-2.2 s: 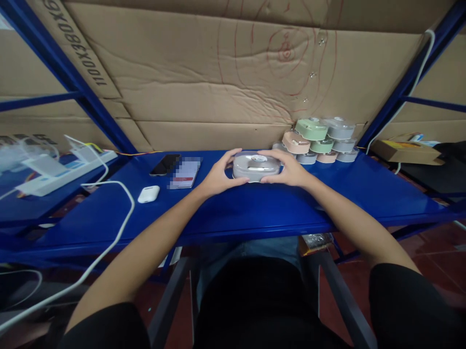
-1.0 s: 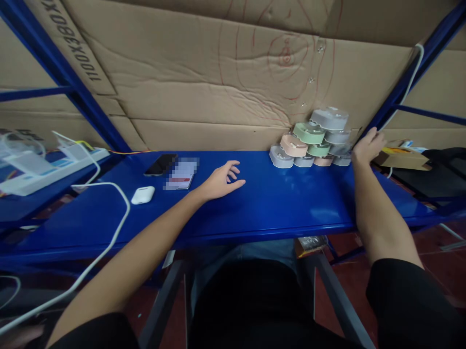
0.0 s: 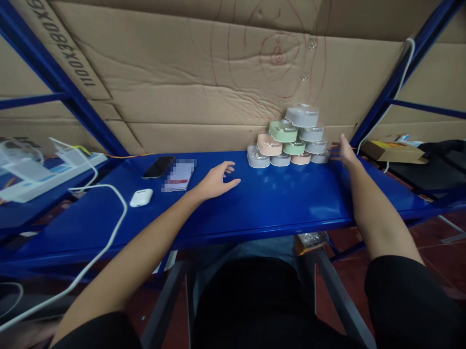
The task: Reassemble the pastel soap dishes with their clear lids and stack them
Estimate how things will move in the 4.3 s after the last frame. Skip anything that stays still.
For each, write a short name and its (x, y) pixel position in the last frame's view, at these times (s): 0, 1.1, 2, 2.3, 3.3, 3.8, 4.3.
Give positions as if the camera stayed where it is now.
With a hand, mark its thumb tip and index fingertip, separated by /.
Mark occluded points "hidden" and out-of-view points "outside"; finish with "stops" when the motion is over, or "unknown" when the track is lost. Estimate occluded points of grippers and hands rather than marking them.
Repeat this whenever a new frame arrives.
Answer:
gray soap dish: (302, 116) (259, 117) (260, 112) (251, 171) (252, 187) (253, 184) (244, 172)
gray soap dish: (311, 134) (269, 132) stops
gray soap dish: (316, 147) (277, 148) stops
green soap dish: (283, 132) (241, 132) stops
pink soap dish: (269, 145) (228, 147) stops
green soap dish: (293, 147) (254, 149) stops
gray soap dish: (258, 158) (216, 158) stops
gray soap dish: (280, 160) (243, 162) stops
pink soap dish: (301, 159) (264, 161) stops
gray soap dish: (320, 157) (285, 156) stops
clear soap dish lid: (303, 111) (259, 110) (262, 104) (250, 165) (284, 162) (281, 171) hidden
clear soap dish lid: (283, 125) (241, 125) stops
left hand: (239, 181)/(236, 167) (227, 175)/(220, 170) (235, 172)/(231, 173) (230, 158)/(234, 161) (250, 202)/(254, 182) (250, 197)/(254, 186) (243, 180)/(240, 178)
right hand: (342, 136)/(328, 144) (296, 135)/(295, 143) (253, 122)/(265, 102) (257, 180)/(253, 160) (275, 172)/(277, 166) (277, 183)/(273, 168) unknown

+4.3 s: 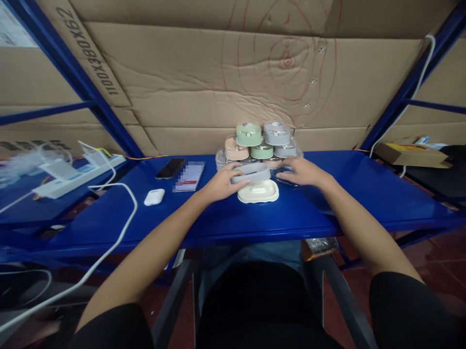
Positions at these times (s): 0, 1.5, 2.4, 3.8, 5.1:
gray soap dish: (251, 174) (241, 179) (269, 192) (264, 193) (273, 193)
clear soap dish lid: hidden (287, 168) (285, 153) (266, 179) (274, 187)
cream soap dish base: (258, 192) (258, 192) (258, 192) (258, 192) (275, 207)
left hand: (250, 182)/(247, 180) (242, 192)/(238, 175) (264, 210)/(267, 181) (262, 209)/(255, 168) (263, 206)/(258, 172)

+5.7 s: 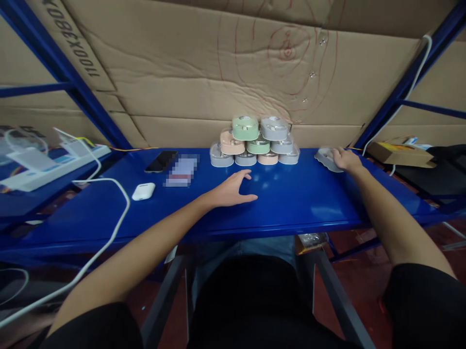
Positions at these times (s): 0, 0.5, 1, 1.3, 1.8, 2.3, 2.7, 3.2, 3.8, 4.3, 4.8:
gray soap dish: (329, 160) (310, 153) stops
gray soap dish: (274, 129) (274, 129) (274, 129) (272, 128) (289, 116) (256, 180) (258, 187) (259, 184) (241, 169) (231, 171) (252, 170)
clear soap dish lid: (330, 156) (310, 148) stops
clear soap dish lid: (274, 122) (274, 122) (274, 122) (272, 123) (291, 111) (256, 174) (259, 173) (279, 164) (282, 170) stops
left hand: (257, 198)/(253, 173) (256, 199)/(252, 175) (256, 200)/(253, 177) (256, 200)/(253, 176) (258, 190)/(252, 168) (256, 195)/(248, 161) (257, 199)/(252, 162) (255, 193)/(258, 185) (238, 172)/(235, 175) (229, 185)/(222, 176) (250, 186)/(242, 164)
right hand: (333, 150)/(333, 151) (315, 144)/(321, 145) (307, 135)/(317, 130) (264, 129)/(280, 117) (286, 125)/(299, 107) (266, 196)/(251, 169) (260, 190)/(250, 165) (275, 174)/(274, 165) (283, 186)/(274, 165) stops

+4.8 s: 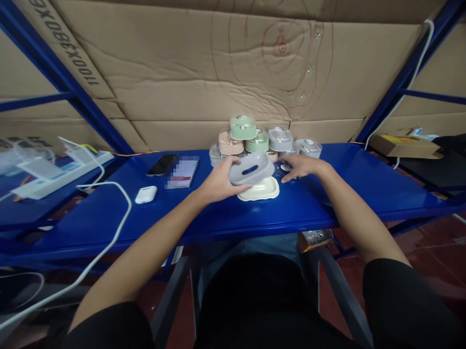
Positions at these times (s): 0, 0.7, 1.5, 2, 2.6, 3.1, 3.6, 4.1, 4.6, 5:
gray soap dish: (251, 170) (260, 185) (259, 185) (257, 185) (256, 184) (354, 175) (334, 150) (325, 149) (329, 149) (329, 149)
gray soap dish: (280, 140) (280, 140) (280, 140) (280, 140) (280, 140) (280, 140) (280, 140) (280, 140) (277, 138) (286, 127)
clear soap dish lid: (283, 169) (285, 167) (276, 160) (258, 180) (257, 179) (357, 170) (335, 145) (325, 143) (329, 143) (329, 143)
clear soap dish lid: (280, 133) (280, 133) (280, 133) (280, 133) (280, 133) (280, 133) (280, 133) (280, 133) (277, 134) (289, 123)
cream soap dish base: (260, 191) (260, 191) (260, 191) (260, 191) (267, 198) hidden hidden hidden hidden hidden
left hand: (251, 185)/(242, 164) (258, 201)/(255, 170) (257, 203)/(251, 164) (257, 203)/(249, 161) (256, 203)/(251, 164) (254, 188)/(253, 172) (253, 186)/(252, 172) (253, 186)/(252, 172) (254, 187)/(253, 172) (253, 186)/(250, 168)
right hand: (281, 183)/(275, 164) (282, 182)/(276, 162) (270, 177)/(263, 154) (257, 196)/(245, 170) (256, 198)/(245, 171) (342, 178)/(348, 164) (336, 142)/(341, 142) (335, 136)/(340, 134) (272, 146)/(282, 131) (285, 138)/(294, 121)

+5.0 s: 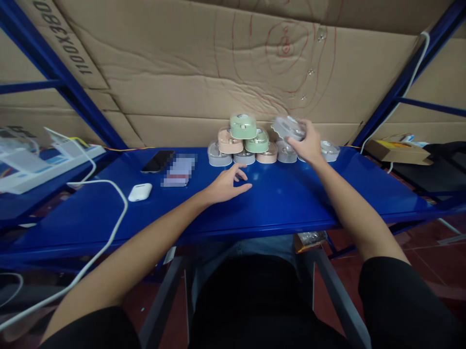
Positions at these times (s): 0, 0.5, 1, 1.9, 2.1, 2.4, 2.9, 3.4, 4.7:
gray soap dish: (288, 129) (251, 177) (255, 186) (235, 168) (231, 170) (231, 171) (255, 174) (260, 186) (258, 186)
clear soap dish lid: (290, 124) (250, 172) (262, 166) (280, 167) (279, 169) (279, 170) (283, 168) (285, 159) (257, 181)
left hand: (251, 186)/(249, 168) (251, 189)/(241, 157) (252, 200)/(249, 163) (234, 172)/(227, 172) (233, 179)/(223, 176) (230, 185)/(223, 176) (250, 193)/(249, 179) (254, 205)/(252, 167) (256, 204)/(250, 158)
right hand: (284, 139)/(293, 122) (262, 191)/(248, 165) (262, 182)/(254, 157) (277, 179)/(274, 163) (280, 185)/(273, 164) (279, 185)/(272, 164) (278, 185)/(272, 165) (275, 174)/(271, 153) (258, 198)/(243, 171)

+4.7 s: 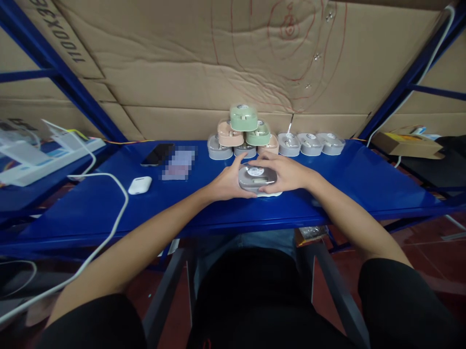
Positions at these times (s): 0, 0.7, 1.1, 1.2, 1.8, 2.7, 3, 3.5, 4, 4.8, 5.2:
gray soap dish: (258, 180) (259, 178) (262, 181) (261, 182) (279, 182) (349, 144) stops
green soap dish: (243, 119) (243, 119) (243, 119) (243, 119) (243, 119) (243, 119) (243, 119) (239, 114) (247, 123) (255, 179) (257, 171)
clear soap dish lid: (258, 174) (259, 171) (262, 174) (261, 175) (279, 177) (349, 138) stops
clear soap dish lid: (243, 111) (243, 111) (243, 111) (243, 111) (243, 111) (243, 111) (243, 111) (239, 109) (249, 116) (291, 151) (292, 158)
left hand: (257, 198)/(251, 151) (260, 195)/(251, 151) (259, 200)/(253, 154) (259, 201)/(253, 155) (255, 197)/(252, 158) (254, 194)/(252, 161) (255, 194)/(254, 161) (256, 195)/(255, 163) (250, 172)/(242, 149) (251, 195)/(256, 171) (251, 180)/(254, 176)
right hand: (259, 192)/(244, 164) (263, 192)/(246, 162) (265, 195)/(249, 165) (265, 196)/(249, 166) (279, 198)/(271, 166) (356, 139)/(361, 138) (353, 127)/(362, 119) (223, 113)/(241, 97) (245, 132)/(249, 110) (282, 164)/(274, 151) (287, 170)/(282, 156)

